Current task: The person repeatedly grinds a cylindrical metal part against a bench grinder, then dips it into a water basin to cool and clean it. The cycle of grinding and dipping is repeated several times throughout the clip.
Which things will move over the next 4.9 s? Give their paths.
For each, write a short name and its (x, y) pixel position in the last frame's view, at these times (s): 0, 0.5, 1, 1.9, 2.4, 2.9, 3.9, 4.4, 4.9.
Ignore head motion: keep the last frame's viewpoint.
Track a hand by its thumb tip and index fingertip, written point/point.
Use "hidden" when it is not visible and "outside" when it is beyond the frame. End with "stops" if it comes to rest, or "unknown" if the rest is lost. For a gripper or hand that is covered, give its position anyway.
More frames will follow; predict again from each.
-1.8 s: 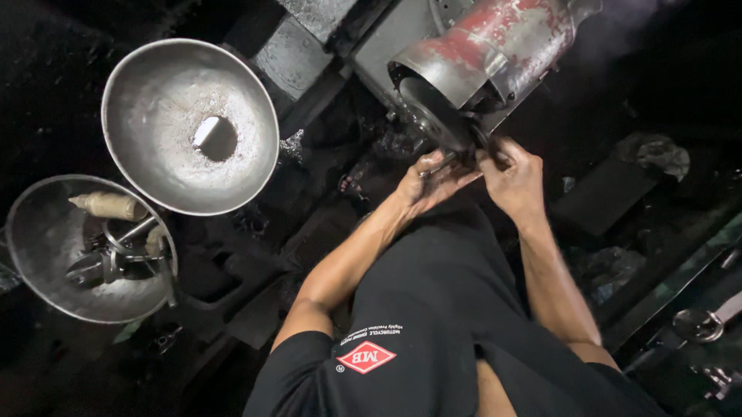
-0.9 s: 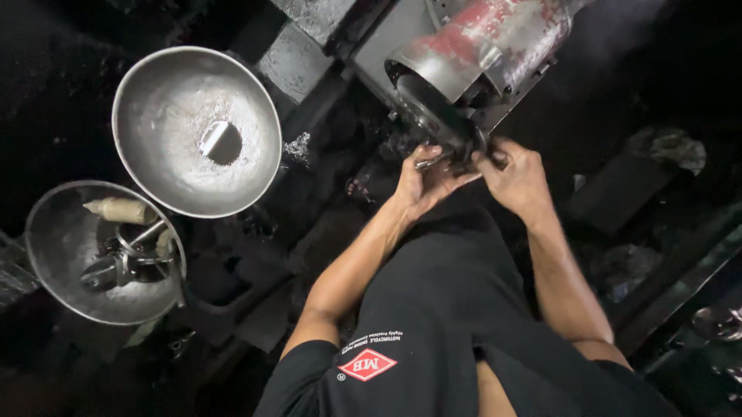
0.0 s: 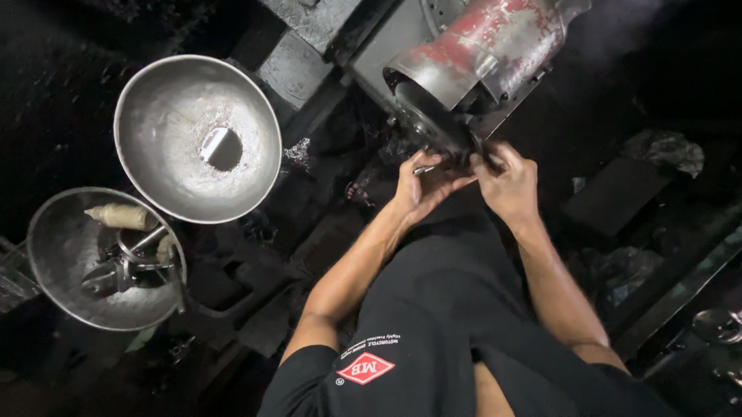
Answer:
left hand: (434, 159)/(460, 148) (440, 163)/(467, 152) (443, 164)/(468, 149) (447, 163)/(465, 154) (449, 164)/(458, 162) (445, 165)/(464, 153) (419, 157)/(451, 152) (432, 160)/(464, 162) (413, 157)/(457, 156)
right hand: (477, 157)/(482, 147) (476, 150)/(478, 132) (482, 155)/(486, 140) (485, 162)/(486, 149) (478, 153)/(479, 151) (484, 150)/(487, 145) (475, 148)/(471, 146) (487, 157)/(485, 150) (473, 159)/(467, 159)

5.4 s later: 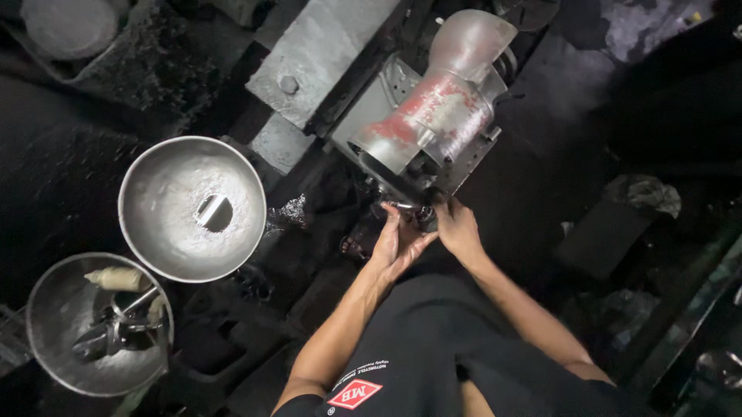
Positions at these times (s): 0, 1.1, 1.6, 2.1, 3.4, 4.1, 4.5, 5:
metal shaft with round disc and bearing: (424, 212) (428, 213) (452, 216) (420, 211) (429, 214) (458, 219) (432, 212) (449, 213)
left hand: (385, 203)/(424, 197) (386, 210)/(427, 191) (403, 224)/(450, 210) (376, 205)/(422, 187) (389, 206)/(430, 193) (413, 227)/(459, 217) (394, 204)/(439, 198) (415, 202)/(451, 203)
right hand: (438, 198)/(439, 201) (441, 196)/(440, 192) (462, 226)/(467, 204) (436, 188)/(433, 184) (444, 197)/(443, 190) (471, 241)/(485, 215) (448, 196)/(445, 202) (459, 199)/(454, 199)

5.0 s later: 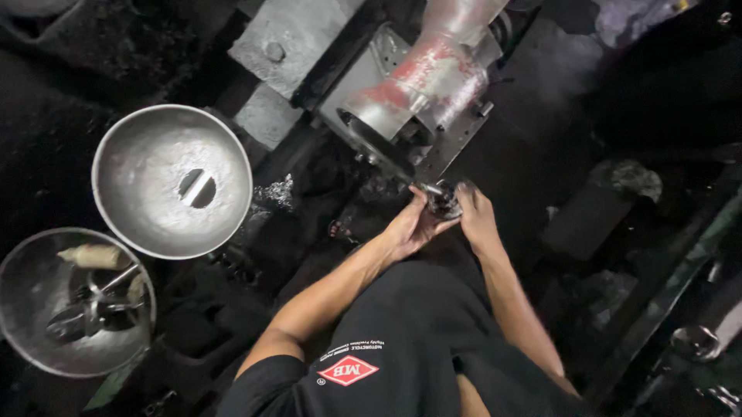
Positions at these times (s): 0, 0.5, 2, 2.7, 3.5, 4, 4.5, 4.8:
metal shaft with round disc and bearing: (446, 198) (434, 214) (336, 282) (256, 379) (152, 374) (113, 377) (112, 339) (115, 346)
cleaning brush with dark handle: (143, 313) (143, 313) (143, 313) (143, 313) (77, 326) (42, 375) (111, 379) (85, 373)
left hand: (415, 184)/(449, 189) (433, 201)/(444, 213) (309, 262)/(336, 245) (225, 390)/(234, 350) (131, 384)/(128, 361) (73, 388)/(76, 358) (83, 364)/(71, 333) (85, 367)/(71, 335)
right hand: (458, 185)/(452, 185) (423, 208)/(427, 195) (343, 277)/(334, 275) (192, 334)/(179, 332) (117, 310)/(96, 315) (82, 357)/(52, 369) (124, 366)/(107, 375) (117, 354)/(101, 369)

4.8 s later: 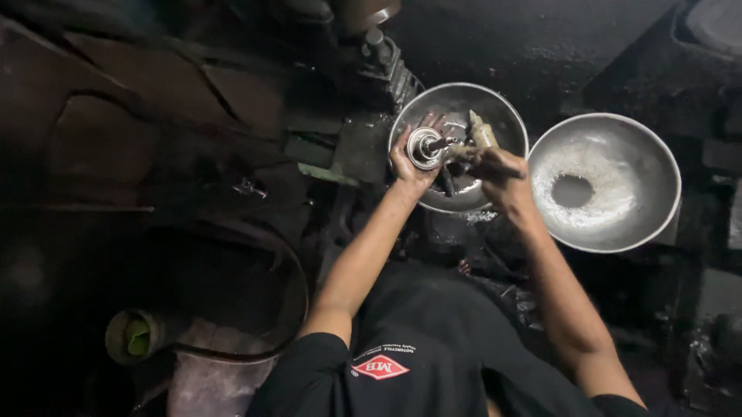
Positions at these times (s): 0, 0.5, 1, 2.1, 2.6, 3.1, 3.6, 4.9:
metal shaft with round disc and bearing: (427, 147) (426, 146) (411, 146) (433, 156) (438, 152) (442, 152) (437, 143) (420, 137)
cleaning brush with dark handle: (485, 162) (474, 172) (472, 179) (433, 187) stops
beige plastic squeeze bottle: (482, 134) (482, 134) (482, 134) (584, 77) (496, 101) (497, 103) (492, 130) (517, 121)
left hand: (407, 126)/(435, 111) (411, 125)/(441, 114) (400, 124)/(418, 120) (428, 131)/(447, 130) (432, 140)/(449, 130) (435, 143)/(447, 133) (430, 115)/(447, 118) (412, 107)/(430, 109)
right hand: (477, 174)/(469, 167) (472, 180)/(470, 170) (483, 199)/(476, 163) (649, 54)/(631, 39) (530, 60)/(526, 52) (536, 68)/(538, 57) (486, 108)/(491, 99) (515, 123)/(519, 105)

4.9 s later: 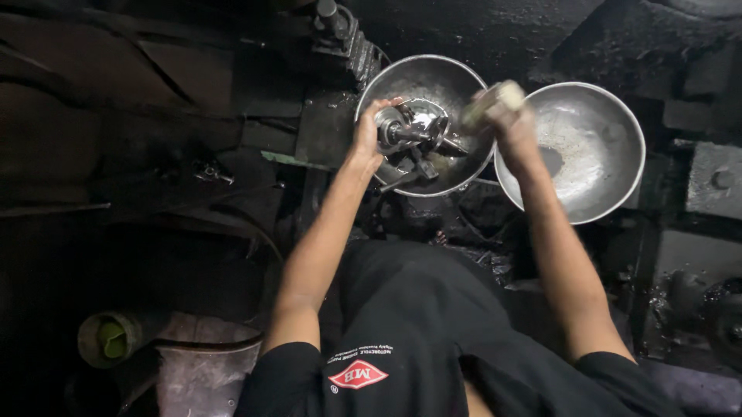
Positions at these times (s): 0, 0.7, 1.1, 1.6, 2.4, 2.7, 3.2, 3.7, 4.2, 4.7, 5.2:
metal shaft with round disc and bearing: (394, 130) (416, 139) (418, 139) (423, 141) (407, 146) (414, 140) (422, 144) (439, 153) (392, 159) (467, 244) (581, 357)
beige plastic squeeze bottle: (492, 107) (487, 100) (483, 102) (479, 97) (423, 149) (419, 151) (461, 147) stops
left hand: (383, 100)/(402, 101) (407, 111)/(425, 112) (411, 111)/(428, 112) (415, 115)/(433, 115) (402, 115)/(425, 123) (427, 127)/(450, 134) (429, 121)/(438, 128) (445, 126)/(458, 134) (388, 124)/(404, 129) (463, 219)/(477, 225) (585, 327)/(580, 344)
right hand: (489, 109)/(491, 91) (527, 65)/(494, 79) (521, 70)/(487, 79) (513, 68)/(481, 75) (447, 122)/(426, 121) (445, 130)/(427, 129) (478, 129)/(477, 124) (435, 178)/(438, 146) (452, 209)/(454, 206) (490, 268)/(475, 255) (598, 376)/(588, 364)

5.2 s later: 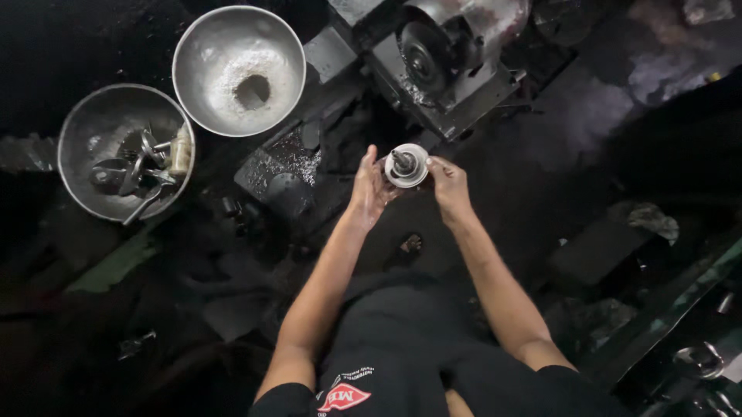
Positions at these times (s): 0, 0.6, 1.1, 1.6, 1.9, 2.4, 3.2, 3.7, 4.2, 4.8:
metal shaft with round disc and bearing: (406, 164) (442, 169) (441, 159) (461, 100) (457, 92) (453, 91) (433, 103) (329, 165) (270, 158) (359, 116)
left hand: (371, 147)/(403, 154) (418, 156)/(429, 162) (434, 148)/(436, 150) (421, 90)/(452, 99) (415, 75)/(458, 90) (414, 69)/(455, 83) (411, 90)/(429, 94) (317, 162)/(316, 155) (244, 169)/(258, 155) (336, 103)/(359, 110)
right hand: (428, 162)/(419, 161) (462, 168)/(458, 161) (465, 172)/(460, 166) (463, 122)/(467, 101) (458, 110)/(463, 92) (455, 105)/(461, 90) (445, 117)/(445, 104) (349, 158)/(345, 158) (289, 153)/(288, 149) (370, 135)/(374, 115)

